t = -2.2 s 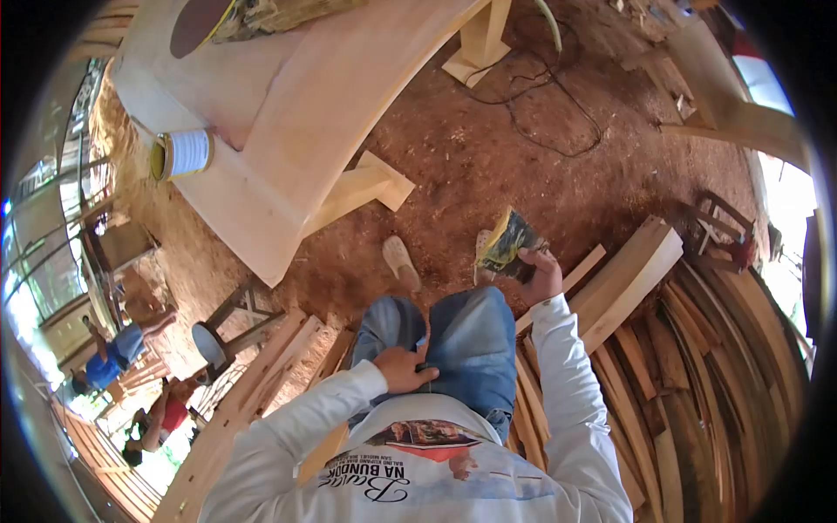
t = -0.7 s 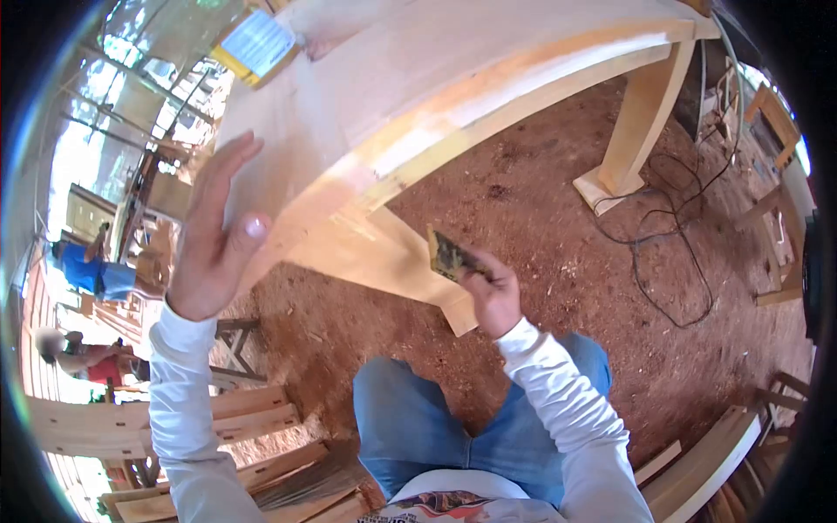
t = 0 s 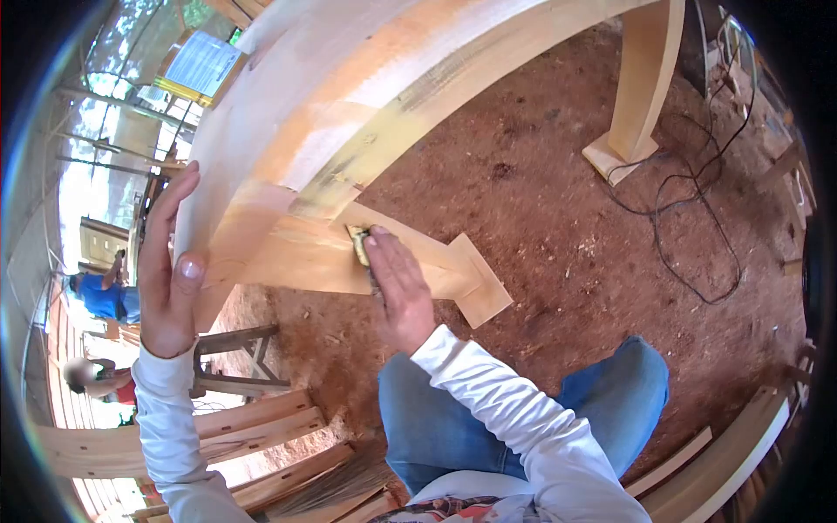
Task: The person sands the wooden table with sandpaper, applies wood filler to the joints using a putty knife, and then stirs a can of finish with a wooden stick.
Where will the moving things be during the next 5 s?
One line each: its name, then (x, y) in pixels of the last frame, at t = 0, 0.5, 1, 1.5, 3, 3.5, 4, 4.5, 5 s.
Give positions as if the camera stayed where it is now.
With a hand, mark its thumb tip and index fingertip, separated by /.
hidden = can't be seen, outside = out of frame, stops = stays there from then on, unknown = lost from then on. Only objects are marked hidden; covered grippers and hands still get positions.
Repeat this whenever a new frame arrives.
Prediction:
dark putty scraper smeared with yellow filler: (362, 248) (371, 269) (438, 274) (414, 255) (385, 225) (388, 218) (399, 228) (384, 225) (370, 220)
right hand: (378, 284)/(372, 236) (386, 313)/(375, 265) (444, 261)/(446, 250) (409, 227)/(412, 233) (378, 200)/(368, 188) (388, 202)/(377, 186) (399, 206)/(390, 201) (384, 203)/(375, 194) (383, 226)/(368, 208)

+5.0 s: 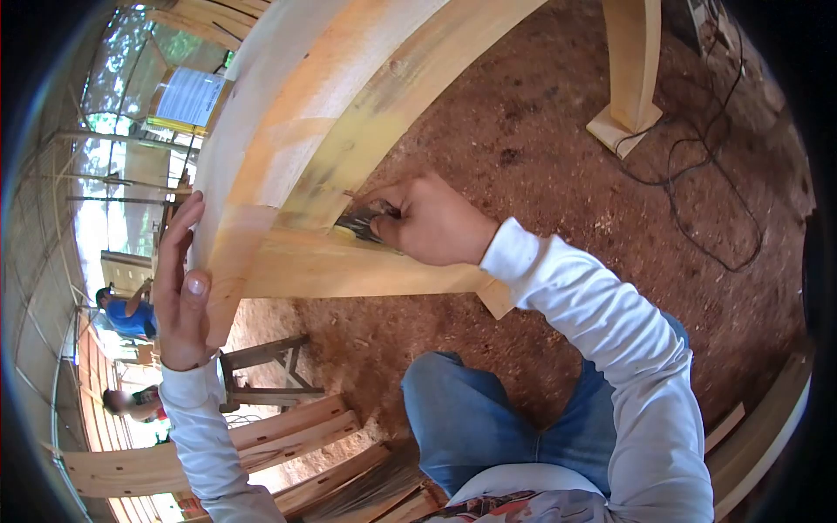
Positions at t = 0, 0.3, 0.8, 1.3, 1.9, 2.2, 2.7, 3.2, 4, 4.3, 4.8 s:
dark putty scraper smeared with yellow filler: (365, 224) (361, 240) (368, 238) (378, 222) (372, 220) (356, 239) (378, 215) (368, 235) (373, 222) (360, 229) (344, 239)
right hand: (378, 227)/(363, 212) (377, 251)/(351, 230) (405, 256)/(375, 234) (387, 223)/(365, 210) (392, 225)/(360, 211) (382, 247)/(346, 231) (397, 224)/(366, 207) (386, 245)/(352, 232) (394, 227)/(361, 207) (379, 237)/(350, 218) (377, 279)/(345, 247)

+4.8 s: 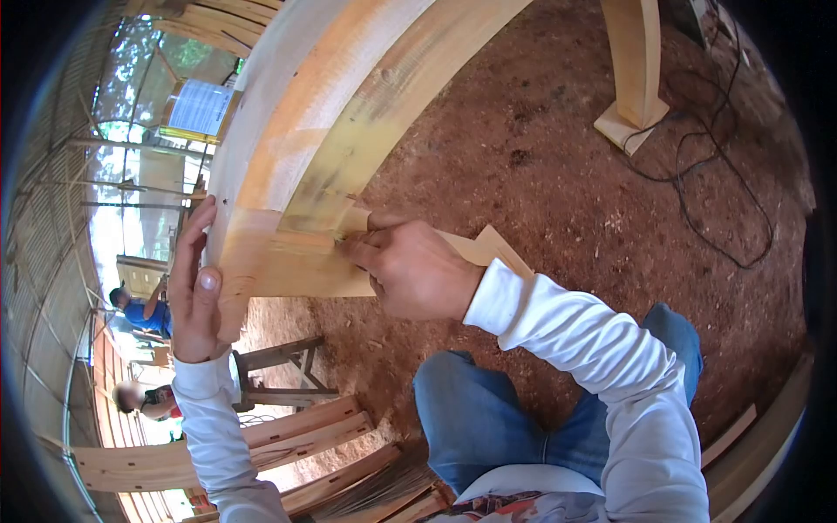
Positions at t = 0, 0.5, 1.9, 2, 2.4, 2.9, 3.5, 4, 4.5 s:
dark putty scraper smeared with yellow filler: (348, 241) (389, 221) (348, 222) (335, 226) (315, 225) (388, 189) (396, 75) (434, 45) (484, 43)
right hand: (379, 278)/(348, 248) (409, 222)/(382, 208) (373, 227)/(337, 209) (359, 227)/(326, 213) (343, 230)/(302, 211) (407, 198)/(375, 168) (375, 143)/(365, 76) (451, 115)/(444, 36) (493, 92)/(494, 29)

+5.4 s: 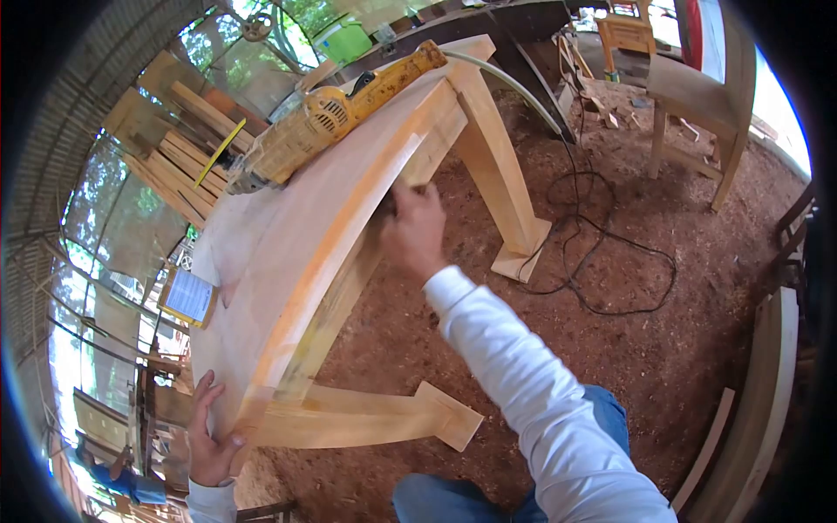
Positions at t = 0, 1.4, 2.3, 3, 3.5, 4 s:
dark putty scraper smeared with yellow filler: (388, 205) (306, 384) (377, 261) (466, 196) (469, 110) (445, 124)
right hand: (393, 214)/(388, 178) (327, 394)/(316, 375) (381, 267)/(376, 240) (472, 212)/(467, 186) (480, 124)/(471, 102) (444, 137)/(441, 111)

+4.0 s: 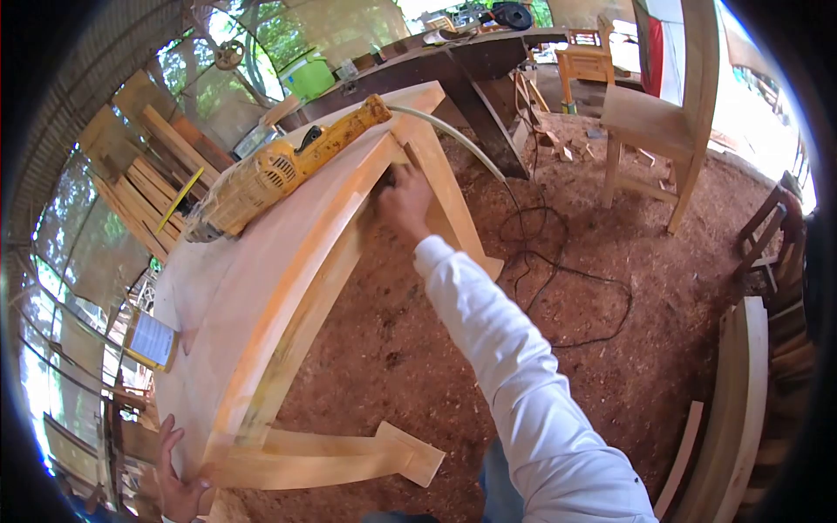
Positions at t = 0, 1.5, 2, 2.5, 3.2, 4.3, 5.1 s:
dark putty scraper smeared with yellow filler: (390, 177) (299, 337) (427, 179) (424, 190) (402, 194) (401, 200) (412, 171)
right hand: (388, 190)/(387, 164) (324, 345)/(310, 326) (430, 180)/(431, 169) (429, 184)/(434, 177) (398, 192)/(404, 186) (407, 208)/(404, 189) (416, 177)/(412, 160)

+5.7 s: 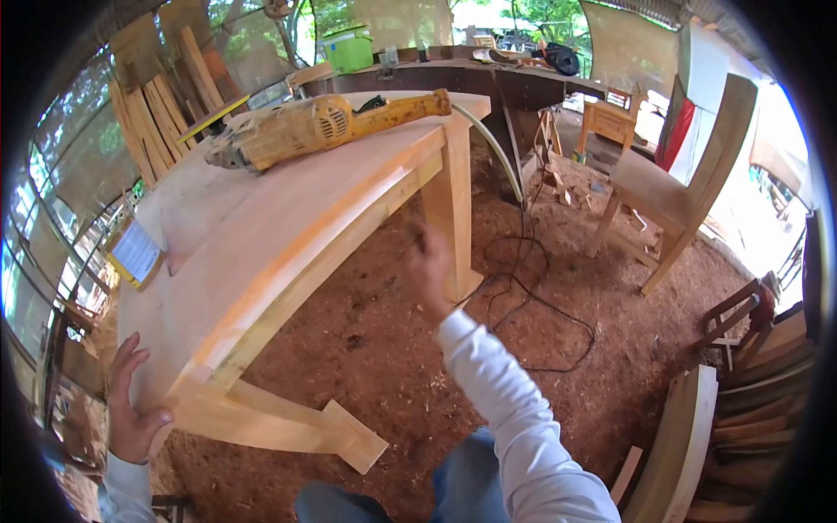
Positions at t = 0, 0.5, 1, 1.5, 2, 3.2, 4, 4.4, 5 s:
dark putty scraper smeared with yellow filler: (439, 175) (435, 181) (416, 212) (317, 272) (406, 186) (322, 383) (295, 422) (291, 412) (262, 423)
left hand: (175, 419)/(142, 354) (174, 416)/(146, 351) (176, 418)/(142, 354) (176, 419)/(142, 352) (178, 420)/(144, 352) (168, 412)/(141, 357) (137, 387)/(137, 355) (138, 385)/(137, 355) (143, 385)/(134, 352)
right hand: (413, 242)/(413, 220) (437, 188)/(435, 170) (412, 223)/(414, 202) (333, 292)/(325, 269) (407, 193)/(408, 173) (338, 379)/(324, 357) (311, 423)/(295, 402) (300, 420)/(291, 398) (271, 438)/(259, 414)

